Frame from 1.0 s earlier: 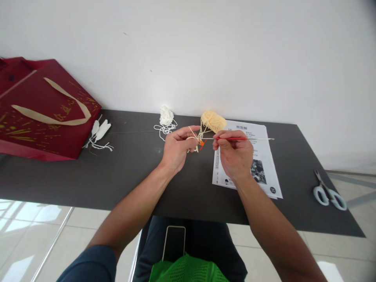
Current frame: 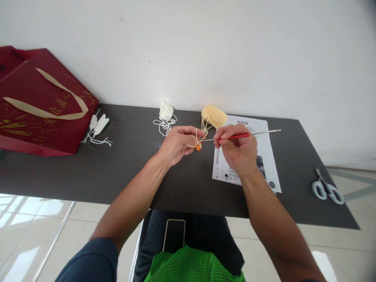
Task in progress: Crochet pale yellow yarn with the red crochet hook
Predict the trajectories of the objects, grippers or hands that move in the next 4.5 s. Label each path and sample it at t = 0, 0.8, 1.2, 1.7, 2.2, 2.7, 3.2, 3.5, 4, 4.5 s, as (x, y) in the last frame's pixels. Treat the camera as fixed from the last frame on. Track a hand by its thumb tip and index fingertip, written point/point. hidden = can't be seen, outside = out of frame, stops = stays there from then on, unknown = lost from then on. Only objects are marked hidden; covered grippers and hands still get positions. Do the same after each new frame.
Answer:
red crochet hook: (238, 136) (231, 129) (234, 134) (232, 130) (234, 134) (234, 133) (235, 130) (232, 130) (231, 130) (225, 137)
pale yellow crochet piece with orange stitch marker: (198, 143) (198, 146) (197, 147) (196, 147) (196, 147) (196, 148) (203, 135) (203, 134) (202, 134) (198, 133)
left hand: (199, 144)/(204, 137) (199, 145)/(204, 141) (199, 147)/(203, 143) (198, 148)/(203, 145) (197, 149)/(203, 145) (197, 148)/(203, 145) (205, 136)/(203, 125) (205, 135)/(202, 124) (204, 135)/(200, 120) (197, 132)/(194, 120)
right hand: (219, 141)/(224, 139) (218, 131)/(222, 133) (220, 140)/(224, 137) (221, 134)/(223, 134) (221, 139)/(225, 137) (224, 136)/(225, 136) (222, 130)/(226, 128) (221, 128)/(222, 128) (221, 128)/(223, 129) (214, 134)/(218, 133)

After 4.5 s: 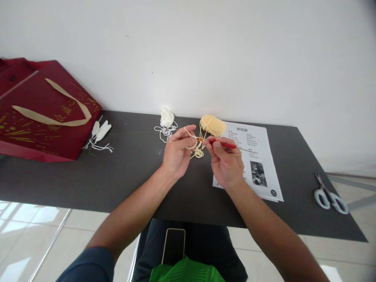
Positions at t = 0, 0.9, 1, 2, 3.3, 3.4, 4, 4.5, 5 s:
red crochet hook: (225, 145) (235, 141) (235, 141) (227, 147) (233, 141) (234, 140) (238, 143) stops
pale yellow crochet piece with orange stitch marker: (199, 141) (201, 145) (201, 145) (202, 139) (202, 142) (202, 142) (201, 145) (200, 150) (198, 153)
left hand: (198, 140)/(195, 128) (201, 146)/(202, 130) (202, 146)/(202, 131) (202, 139)/(196, 124) (202, 142)/(200, 126) (201, 142)/(200, 126) (201, 145)/(203, 131) (200, 149)/(208, 138) (197, 152)/(205, 147)
right hand: (214, 143)/(218, 141) (222, 140)/(225, 140) (223, 140)/(225, 140) (214, 141)/(214, 139) (219, 140)/(225, 139) (221, 140)/(227, 138) (224, 143)/(230, 142) stops

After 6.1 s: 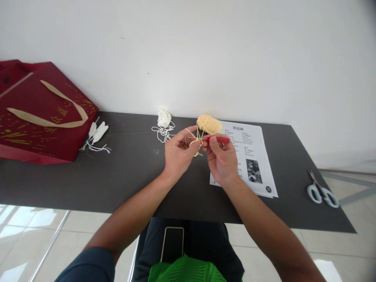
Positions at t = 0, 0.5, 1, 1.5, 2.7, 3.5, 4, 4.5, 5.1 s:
red crochet hook: (220, 139) (230, 142) (231, 144) (222, 157) (227, 146) (230, 149) (223, 148) (216, 157) (231, 142)
pale yellow crochet piece with orange stitch marker: (200, 142) (198, 142) (198, 142) (195, 141) (199, 140) (199, 139) (196, 135) (198, 138) (199, 140)
left hand: (200, 142)/(197, 127) (198, 142)/(197, 128) (197, 142)/(196, 129) (193, 141)/(192, 131) (201, 141)/(198, 129) (198, 138)/(193, 123) (196, 135)/(187, 120) (197, 136)/(193, 124) (201, 139)/(197, 125)
right hand: (212, 137)/(212, 138) (216, 141)/(222, 140) (214, 143)/(221, 142) (206, 152)/(207, 150) (211, 144)/(216, 142) (213, 145)/(219, 143) (210, 146)/(212, 140) (201, 152)/(206, 145) (213, 142)/(216, 140)

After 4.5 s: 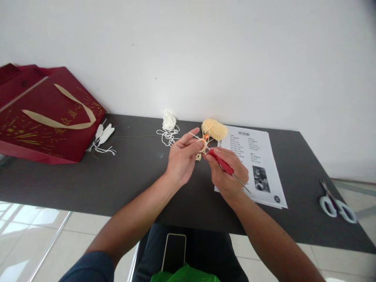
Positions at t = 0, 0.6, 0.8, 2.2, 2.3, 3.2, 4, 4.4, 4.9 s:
red crochet hook: (223, 164) (239, 149) (237, 155) (229, 145) (230, 145) (221, 161) (236, 146) (241, 147) (242, 147)
pale yellow crochet piece with orange stitch marker: (204, 143) (206, 145) (204, 145) (205, 146) (205, 146) (204, 145) (205, 146) (204, 148) (202, 152)
left hand: (204, 142)/(200, 129) (208, 145)/(203, 130) (204, 145)/(199, 128) (206, 146)/(204, 145) (207, 145)/(205, 140) (204, 140)/(199, 130) (207, 145)/(204, 133) (205, 147)/(204, 136) (203, 152)/(205, 146)
right hand: (207, 157)/(213, 151) (221, 148)/(224, 146) (219, 152)/(222, 150) (220, 141)/(217, 142) (221, 141)/(218, 142) (208, 156)/(209, 149) (222, 145)/(226, 143) (224, 147)/(230, 146) (227, 148)/(231, 147)

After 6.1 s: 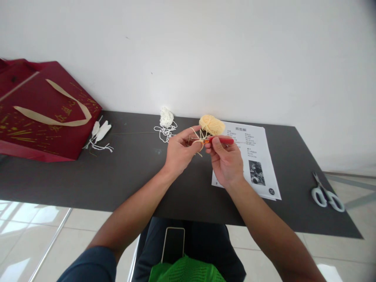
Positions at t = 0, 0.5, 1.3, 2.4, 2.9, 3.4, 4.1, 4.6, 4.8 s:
red crochet hook: (223, 140) (227, 141) (231, 142) (231, 149) (233, 146) (222, 161) (218, 154) (219, 144) (216, 146)
left hand: (204, 143)/(203, 127) (201, 143)/(201, 129) (202, 144)/(201, 133) (200, 141)/(199, 133) (200, 141)/(199, 133) (198, 138)/(194, 131) (199, 137)/(198, 127) (201, 143)/(199, 133) (199, 144)/(197, 135)
right hand: (214, 137)/(213, 138) (216, 138)/(219, 140) (217, 140)/(222, 141) (215, 147)/(220, 145) (217, 144)/(223, 143) (207, 153)/(206, 150) (205, 151)/(205, 146) (208, 143)/(209, 142) (206, 145)/(207, 143)

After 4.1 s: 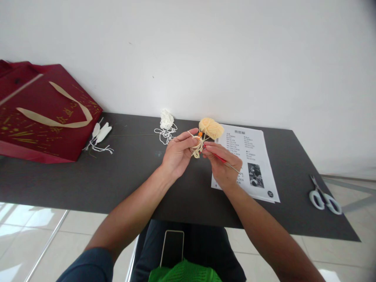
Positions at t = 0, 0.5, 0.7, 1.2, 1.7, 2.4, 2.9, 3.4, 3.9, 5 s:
red crochet hook: (218, 157) (219, 147) (216, 149) (216, 145) (216, 144) (239, 143) (233, 142) (233, 143) (233, 143) (240, 143)
pale yellow crochet piece with orange stitch marker: (200, 142) (199, 146) (198, 146) (197, 144) (200, 145) (219, 145) (214, 145) (215, 145) (214, 146) (219, 146)
left hand: (199, 140)/(198, 130) (201, 145)/(199, 136) (199, 146)/(197, 137) (198, 143)/(196, 133) (200, 143)/(199, 136) (223, 146)/(221, 138) (217, 144)/(215, 138) (217, 145)/(215, 138) (217, 145)/(215, 138) (221, 144)/(219, 137)
right hand: (205, 153)/(205, 149) (208, 146)/(209, 145) (206, 147)/(207, 145) (208, 143)/(207, 142) (212, 152)/(213, 142) (226, 168)/(227, 158) (229, 164)/(230, 155) (229, 167)/(229, 157) (228, 167)/(230, 156) (230, 164)/(231, 156)

